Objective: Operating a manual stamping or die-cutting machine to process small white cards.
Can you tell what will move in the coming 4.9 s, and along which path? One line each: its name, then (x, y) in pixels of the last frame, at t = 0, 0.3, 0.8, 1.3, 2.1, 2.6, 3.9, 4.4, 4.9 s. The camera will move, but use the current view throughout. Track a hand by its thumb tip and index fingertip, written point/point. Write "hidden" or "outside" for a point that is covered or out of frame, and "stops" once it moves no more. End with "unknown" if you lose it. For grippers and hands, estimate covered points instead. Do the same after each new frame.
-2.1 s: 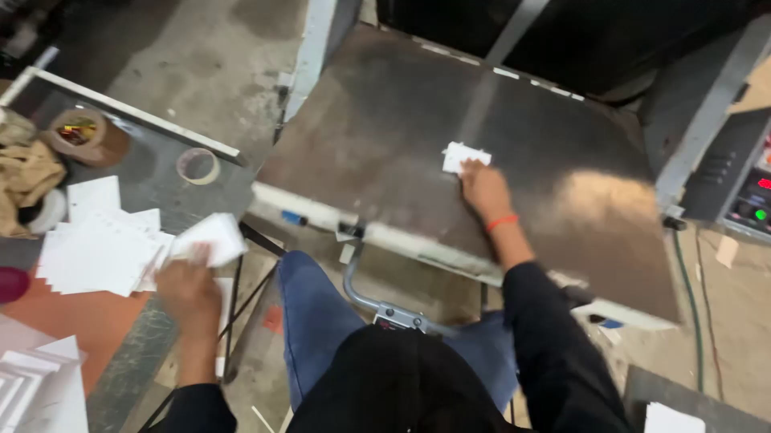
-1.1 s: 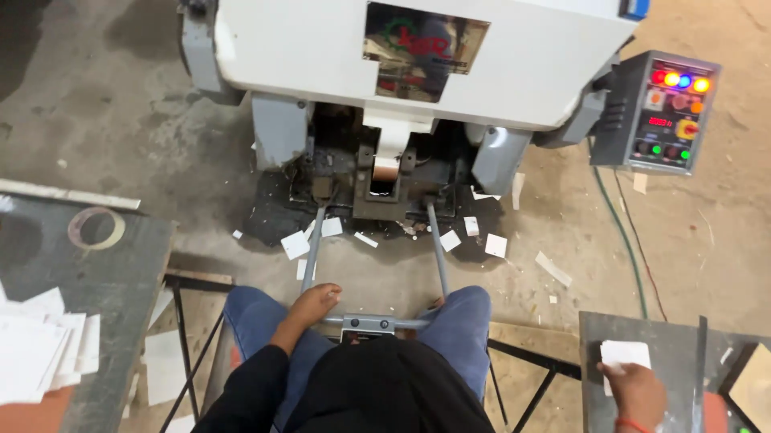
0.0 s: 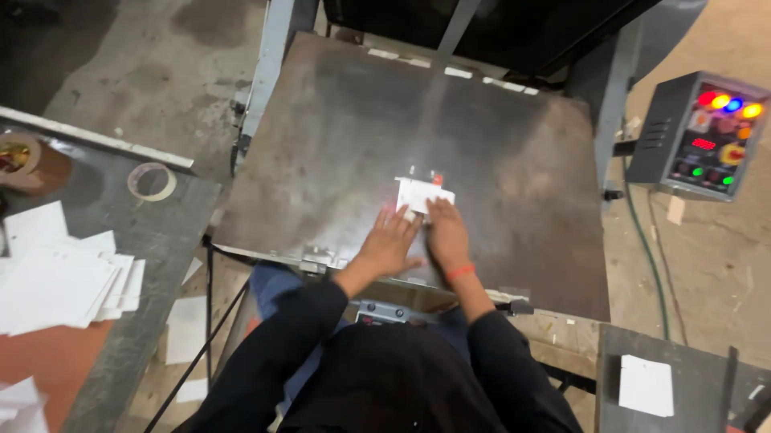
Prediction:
small white card: (411, 197) (301, 261) (59, 288) hidden hidden hidden hidden hidden hidden
small white card: (436, 198) (406, 179) hidden hidden hidden (413, 211) hidden hidden hidden
small white card: hidden hidden hidden (621, 368) (721, 392) (433, 192) hidden hidden (431, 143)
small white card: hidden hidden hidden hidden hidden hidden (633, 380) (639, 395) (605, 232)
left hand: (424, 262)/(418, 214) (292, 284)/(303, 277) (85, 309)/(73, 297) (329, 305)/(333, 294) (369, 225)/(352, 231) (418, 268)/(415, 217) (350, 289)/(353, 276) (349, 274)/(350, 270) (428, 196)/(423, 188)
right hand: (436, 220)/(430, 199) (412, 198)/(402, 184) (404, 115)/(404, 104) (595, 370)/(615, 382) (693, 398)/(691, 396) (438, 215)/(430, 195) (601, 381)/(627, 398) (618, 390)/(623, 403) (613, 271)/(614, 246)

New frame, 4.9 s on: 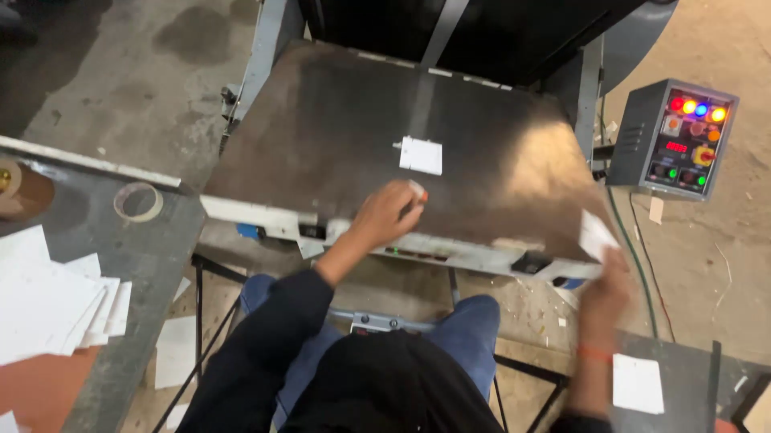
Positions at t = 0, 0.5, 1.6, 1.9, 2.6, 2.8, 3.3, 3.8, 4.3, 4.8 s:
small white card: (420, 155) (301, 264) hidden hidden hidden hidden hidden hidden hidden hidden
small white card: (596, 236) (397, 176) hidden hidden (411, 157) (414, 186) (225, 240) (22, 312) hidden hidden
small white card: hidden hidden (610, 354) (637, 363) (662, 237) (498, 174) (397, 119) hidden hidden hidden
small white card: hidden hidden hidden hidden hidden hidden hidden hidden (626, 373) (649, 356)
left hand: (420, 209)/(414, 201) (291, 286)/(301, 273) (316, 302)/(318, 294) (339, 297)/(340, 290) (393, 193)/(385, 186) (408, 205)/(405, 161) (201, 254)/(200, 237) (69, 341)/(36, 336) (343, 312)/(341, 303) (367, 291)/(366, 285)
right hand: (607, 275)/(607, 250) (406, 197)/(394, 181) (585, 359)/(606, 375) (636, 379)/(620, 365) (667, 277)/(662, 261) (501, 206)/(504, 183) (412, 131)/(400, 124) (469, 172)/(473, 170) (623, 377)/(632, 384) (609, 342)/(641, 359)

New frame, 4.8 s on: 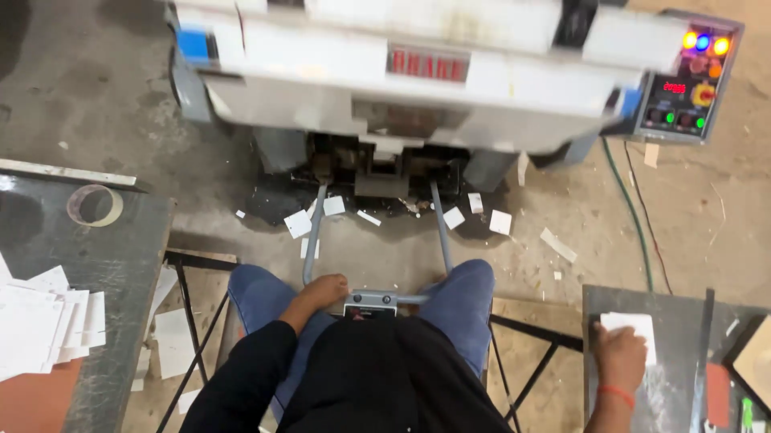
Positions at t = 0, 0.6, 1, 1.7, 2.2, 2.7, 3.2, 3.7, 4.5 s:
small white card: hidden (393, 180) (393, 180) (138, 263) hidden hidden hidden hidden hidden
small white card: (630, 333) (629, 343) (627, 332) (414, 185) (383, 172) (388, 170) (380, 172) (362, 163) hidden
left hand: (348, 286)/(347, 279) (362, 295)/(356, 292) (416, 242)/(426, 245) (139, 293)/(133, 268) (249, 310)/(253, 302) (388, 306)/(395, 284) (381, 297)/(380, 285) (353, 302)/(351, 297) (350, 303)/(350, 299)
right hand: (591, 322)/(622, 336) (586, 346)/(616, 350) (602, 339)/(628, 338) (425, 213)/(417, 195) (394, 197)/(384, 179) (395, 192)/(387, 176) (378, 191)/(381, 171) (347, 183)/(360, 147) (594, 321)/(611, 326)

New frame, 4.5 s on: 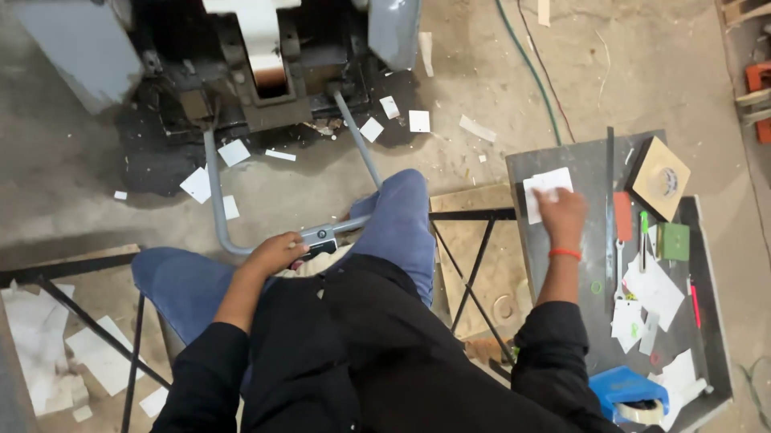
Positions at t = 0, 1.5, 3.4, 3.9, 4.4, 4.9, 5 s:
small white card: (552, 186) (278, 118) hidden (287, 100) outside hidden hidden
small white card: hidden hidden hidden (324, 110) (254, 28) hidden hidden
left hand: (305, 247)/(304, 243) (306, 228)/(286, 183) (253, 228)/(243, 232) (329, 167)/(303, 118) outside (114, 313)/(109, 309) (212, 260)/(207, 247)
right hand: (546, 185)/(562, 185) (299, 141)/(279, 123) (534, 73)/(521, 58) (343, 135)/(329, 117) (246, 53)/(253, 28) (441, 111)/(436, 100) (506, 176)/(530, 168)

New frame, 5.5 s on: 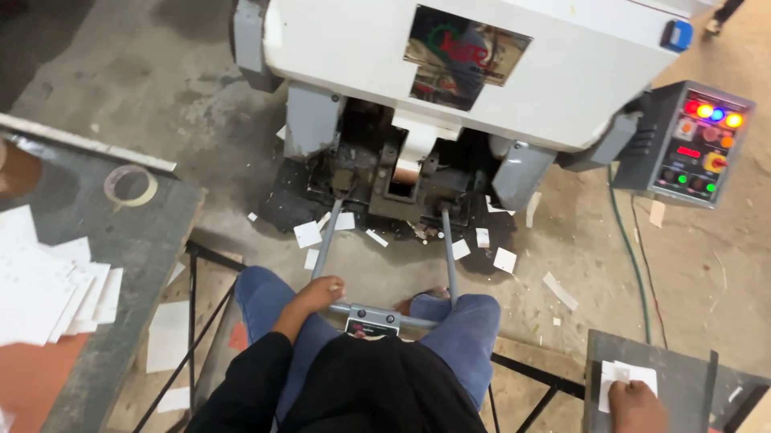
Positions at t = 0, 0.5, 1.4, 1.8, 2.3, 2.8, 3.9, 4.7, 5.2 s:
small white card: (635, 380) (561, 295) (420, 133) hidden hidden hidden (161, 242) hidden hidden
small white card: hidden hidden hidden hidden (622, 385) (636, 386) (421, 146) hidden hidden
small white card: hidden hidden hidden hidden hidden hidden hidden (634, 350) (652, 370)
left hand: (343, 293)/(341, 288) (390, 259)/(392, 256) (108, 281)/(107, 270) (122, 291)/(110, 274) (354, 289)/(354, 279) (358, 275)/(352, 277) (175, 261)/(167, 253) (328, 288)/(329, 278) (363, 269)/(362, 265)

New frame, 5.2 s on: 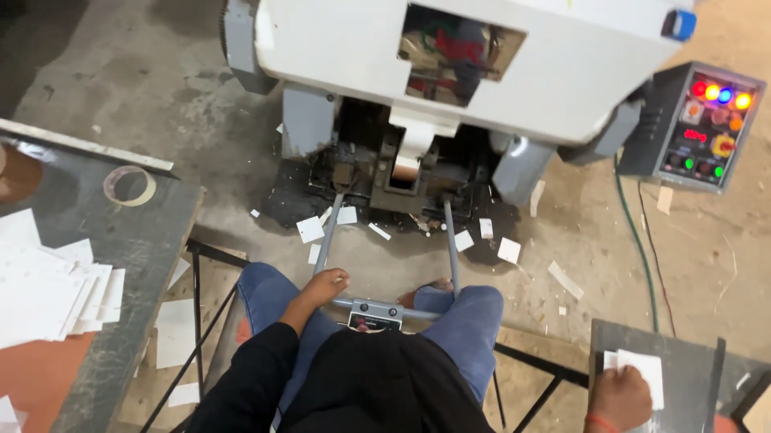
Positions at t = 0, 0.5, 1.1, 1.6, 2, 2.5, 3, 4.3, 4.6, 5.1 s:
small white card: hidden (420, 98) (312, 258) (31, 311) hidden hidden hidden hidden hidden hidden
small white card: (640, 375) (684, 302) (396, 177) hidden hidden hidden (441, 67) (41, 284) hidden hidden
small white card: hidden hidden hidden hidden hidden (631, 365) (673, 364) hidden hidden hidden
left hand: (349, 283)/(348, 279) (392, 243)/(375, 245) (298, 284)/(307, 268) (66, 335)/(47, 325) (280, 286)/(279, 276) (343, 297)/(340, 295) (384, 267)/(381, 265) (97, 309)/(52, 294) (265, 291)/(266, 286) (346, 286)/(343, 283)
right hand: (615, 371)/(618, 377) (671, 340)/(671, 320) (404, 196)/(393, 181) (399, 81)/(407, 59) (577, 335)/(608, 353) (605, 363)/(625, 368) (641, 365)/(645, 356) (443, 153)/(443, 146) (571, 344)/(606, 358) (604, 369)/(613, 370)

